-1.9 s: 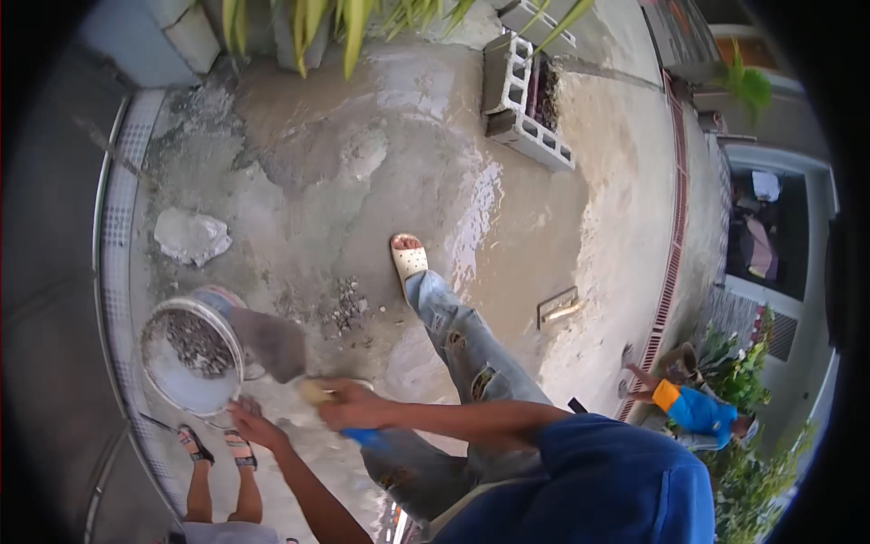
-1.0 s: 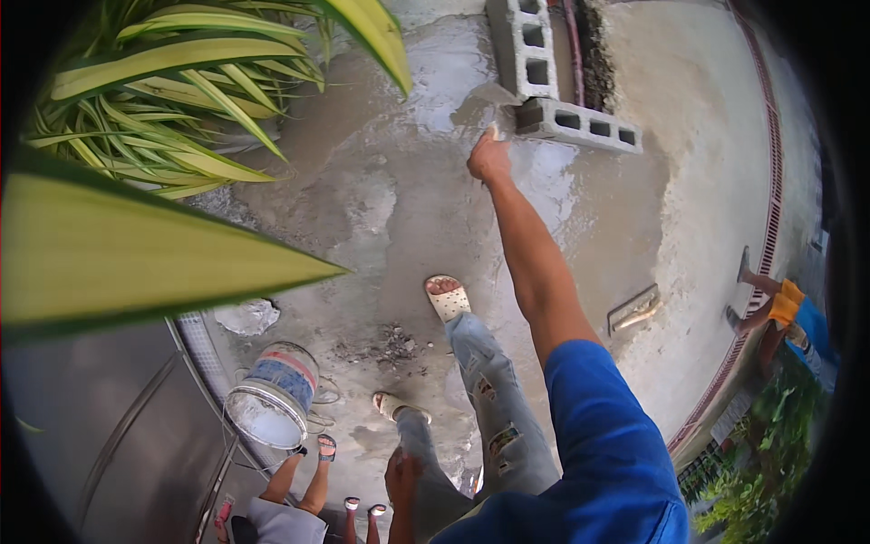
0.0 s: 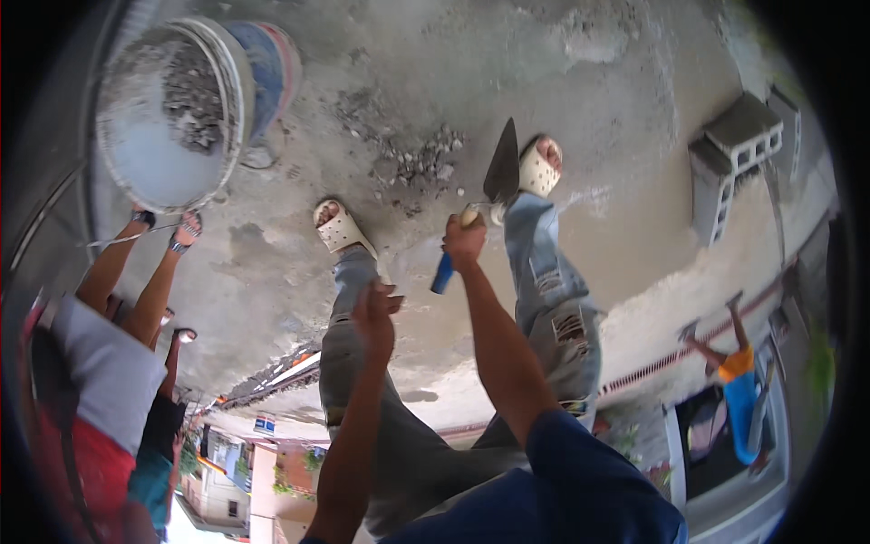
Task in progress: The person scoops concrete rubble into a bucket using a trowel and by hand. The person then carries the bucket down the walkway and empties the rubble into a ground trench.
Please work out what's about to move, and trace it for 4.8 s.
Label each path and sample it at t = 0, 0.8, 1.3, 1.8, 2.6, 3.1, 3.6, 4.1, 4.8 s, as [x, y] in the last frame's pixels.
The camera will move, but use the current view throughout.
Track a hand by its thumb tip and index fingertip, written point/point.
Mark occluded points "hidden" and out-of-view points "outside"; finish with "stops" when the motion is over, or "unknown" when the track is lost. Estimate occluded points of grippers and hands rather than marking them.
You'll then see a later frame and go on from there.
pointed trowel with blue and wood handle: [483, 208] [456, 233] [371, 212] [404, 134] [498, 144] [466, 184] [246, 219] [483, 60] [534, 139]
heap of grey concrete rubble: [419, 158] [419, 158] [419, 158] [456, 118] [443, 107] [440, 132] [239, 107] [206, 77] [206, 77]
left hand: [394, 280]/[398, 273] [278, 270]/[300, 260] [249, 290]/[270, 277] [300, 276]/[314, 263] [456, 127]/[409, 77] [456, 136]/[442, 112] [193, 125]/[170, 106] [441, 178]/[373, 163] [406, 136]/[362, 105]
right hand: [468, 208]/[477, 211] [423, 224]/[431, 228] [357, 190]/[361, 195] [366, 122]/[367, 129] [488, 161]/[493, 162] [460, 211]/[465, 211] [254, 277]/[257, 256] [475, 84]/[491, 77] [517, 166]/[524, 162]

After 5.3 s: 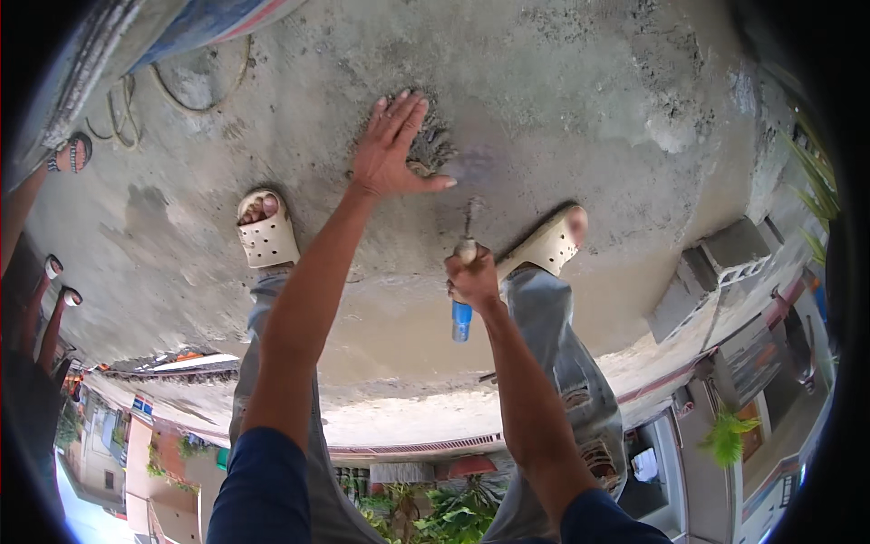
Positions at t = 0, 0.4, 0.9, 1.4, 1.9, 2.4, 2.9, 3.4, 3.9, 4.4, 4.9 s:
pointed trowel with blue and wood handle: [470, 226] [413, 227] [135, 475] [645, 405] [745, 303] hidden hidden hidden hidden [772, 152] [721, 221]
left hand: [454, 180]/[430, 96] [434, 140]/[427, 112] unknown
right hand: [454, 253]/[459, 260] [394, 264]/[402, 264] outside/[184, 513] [624, 430]/[610, 429] [728, 351]/[730, 297] unknown

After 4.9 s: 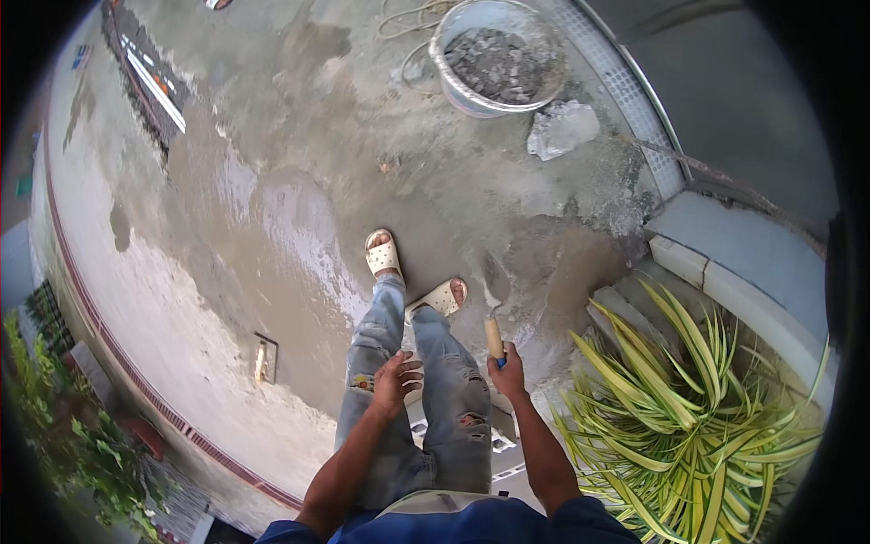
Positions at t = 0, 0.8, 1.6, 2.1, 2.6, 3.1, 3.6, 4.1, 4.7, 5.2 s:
pointed trowel with blue and wood handle: [492, 310] [464, 185] [409, 237] [411, 266] [498, 149] [526, 164] [478, 193] [424, 144] [311, 286] [343, 353]
left hand: [404, 348]/[417, 351] [389, 171]/[379, 157] [404, 168]/[401, 153] [409, 197]/[406, 182] [471, 68]/[466, 52] [333, 255]/[334, 250] [384, 279]/[375, 272] [437, 260]/[432, 262] [305, 342]/[307, 347] [334, 378]/[339, 383]
right hand: [495, 356]/[505, 346] [446, 202]/[456, 193] [406, 234]/[406, 239] [410, 264]/[407, 274] [475, 159]/[491, 153] [504, 172]/[522, 168] [475, 202]/[478, 205] [425, 149]/[419, 181] [623, 335]/[629, 326] [635, 280]/[627, 293]

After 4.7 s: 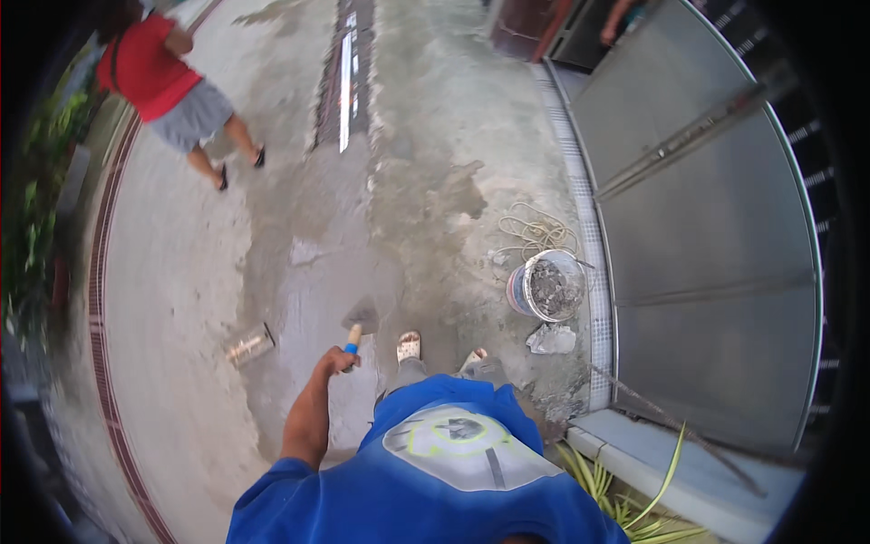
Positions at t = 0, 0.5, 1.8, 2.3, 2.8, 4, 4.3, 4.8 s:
pointed trowel with blue and wood handle: [356, 330] [337, 388] [353, 376] [392, 333] [445, 298] [458, 305] [458, 305] hidden
cement-stained white bucket with blue and red bands: [546, 286] [546, 286] [546, 286] [546, 286] [546, 286] [556, 286] [540, 277] [481, 161]
heap of grey concrete rubble: [551, 288] [551, 288] [551, 288] [551, 288] [551, 288] [557, 294] [547, 288] [485, 169]
left hand: [362, 359]/[353, 364] [349, 395]/[343, 401] [360, 392]/[350, 401] [401, 355]/[387, 361] [459, 319]/[447, 321] [413, 427]/[412, 441] [448, 518]/[443, 523] [359, 439]/[354, 448]
right hand: [539, 454]/[544, 451] [564, 411]/[557, 417] [553, 415]/[551, 414] [566, 424]/[564, 426] [584, 317]/[574, 323] [581, 290]/[576, 293] [583, 254]/[570, 262] [530, 134]/[524, 155]

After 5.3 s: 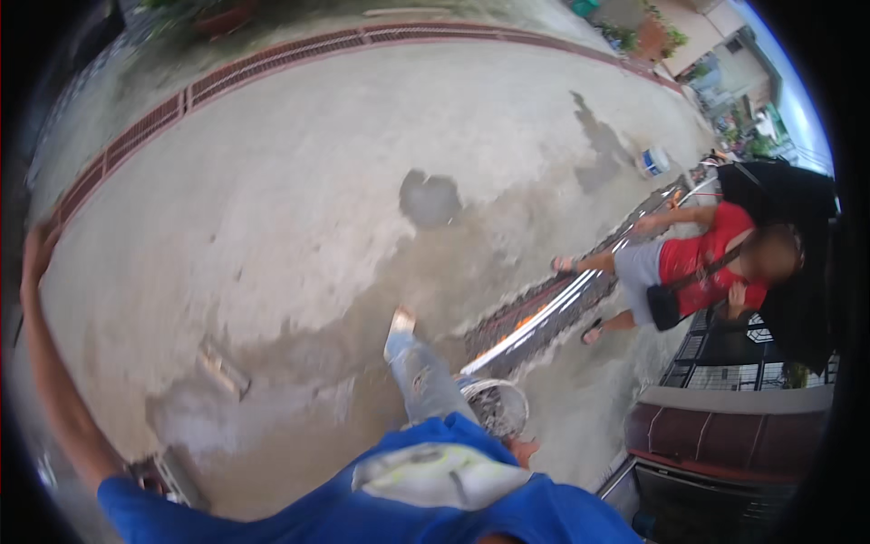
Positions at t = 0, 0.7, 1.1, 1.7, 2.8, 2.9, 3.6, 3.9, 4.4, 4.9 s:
cement-stained white bucket with blue and red bands: [492, 408] [487, 242] [499, 187] [552, 147] [623, 129] [636, 134] [666, 129] [679, 127] [688, 131] [685, 142]
heap of grey concrete rubble: [491, 409] [484, 244] [516, 201] [549, 156] [621, 134] [632, 141] [664, 132] [680, 129] [702, 130] [704, 153]
left hand: [55, 225]/[52, 216] [222, 53]/[216, 54] outside outside [578, 11]/[575, 10] [591, 28]/[589, 27] [647, 78]/[645, 78] [677, 122]/[675, 124] [694, 130]/[690, 126] [707, 136]/[705, 132]
right hand: [532, 434]/[513, 426] [525, 273]/[510, 267] [529, 217]/[515, 219] [546, 152]/[549, 169] [620, 127]/[626, 140] [632, 134]/[637, 144] [673, 136]/[669, 137] [683, 133]/[680, 130] [688, 145]/[684, 144] [678, 156]/[674, 153]

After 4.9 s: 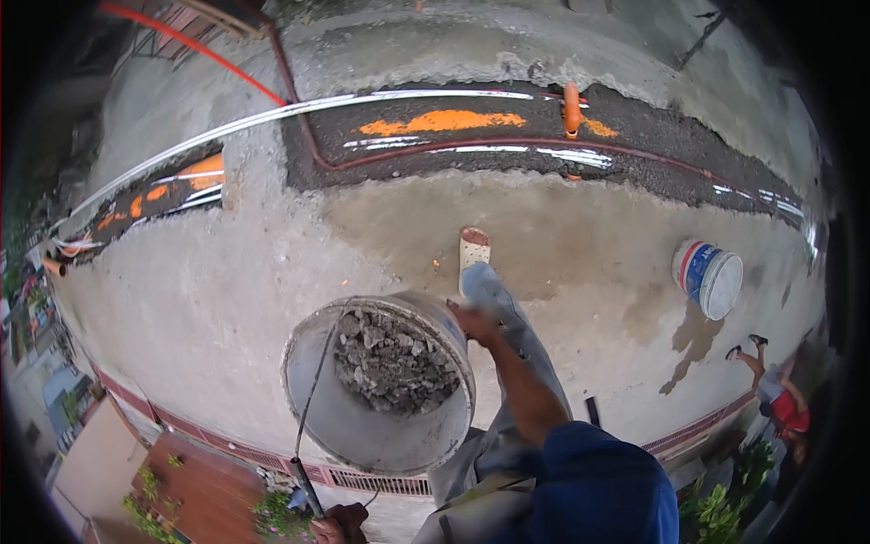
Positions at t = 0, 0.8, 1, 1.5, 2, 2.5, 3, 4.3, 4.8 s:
cement-stained white bucket with blue and red bands: [381, 381] [444, 189] [427, 191] [369, 193] [414, 192] [531, 181] [502, 173] [589, 214] [575, 210]
heap of grey concrete rubble: [394, 360] [458, 165] [451, 163] [420, 145] [390, 128] [489, 120] stops
left hand: [327, 518]/[350, 529] [428, 174]/[406, 196] [416, 176]/[392, 196] [357, 178]/[340, 192] [419, 171]/[392, 181] [545, 164]/[522, 168] [500, 162]/[480, 176] [603, 200]/[579, 205] [609, 194]/[586, 197]
right hand: [450, 305]/[449, 316] [523, 242]/[511, 254] [500, 243]/[487, 257] [427, 235]/[422, 259] [465, 242]/[449, 267] [578, 234]/[557, 254] [557, 213]/[548, 242] [634, 261]/[613, 279] [615, 265]/[591, 280]

